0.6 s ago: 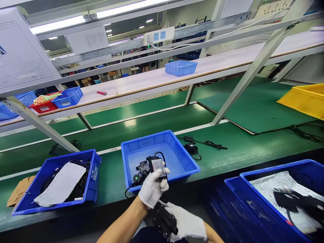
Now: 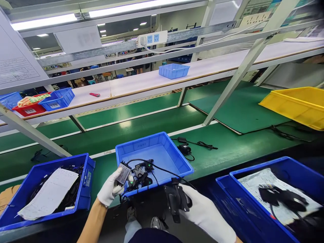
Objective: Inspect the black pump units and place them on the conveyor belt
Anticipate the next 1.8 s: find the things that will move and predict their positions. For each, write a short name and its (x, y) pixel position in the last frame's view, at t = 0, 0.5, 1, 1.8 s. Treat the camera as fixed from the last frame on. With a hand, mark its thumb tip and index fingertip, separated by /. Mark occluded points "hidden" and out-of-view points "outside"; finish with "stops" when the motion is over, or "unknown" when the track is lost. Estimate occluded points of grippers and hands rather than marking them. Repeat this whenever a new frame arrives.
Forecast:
black pump unit with cord and power adapter: (176, 198) (182, 192) (181, 166) (126, 127)
left hand: (123, 167)/(129, 173) (111, 165)/(119, 167) (108, 158)/(114, 161) (111, 132)/(111, 134)
right hand: (178, 206)/(172, 186) (176, 197)/(168, 175) unknown

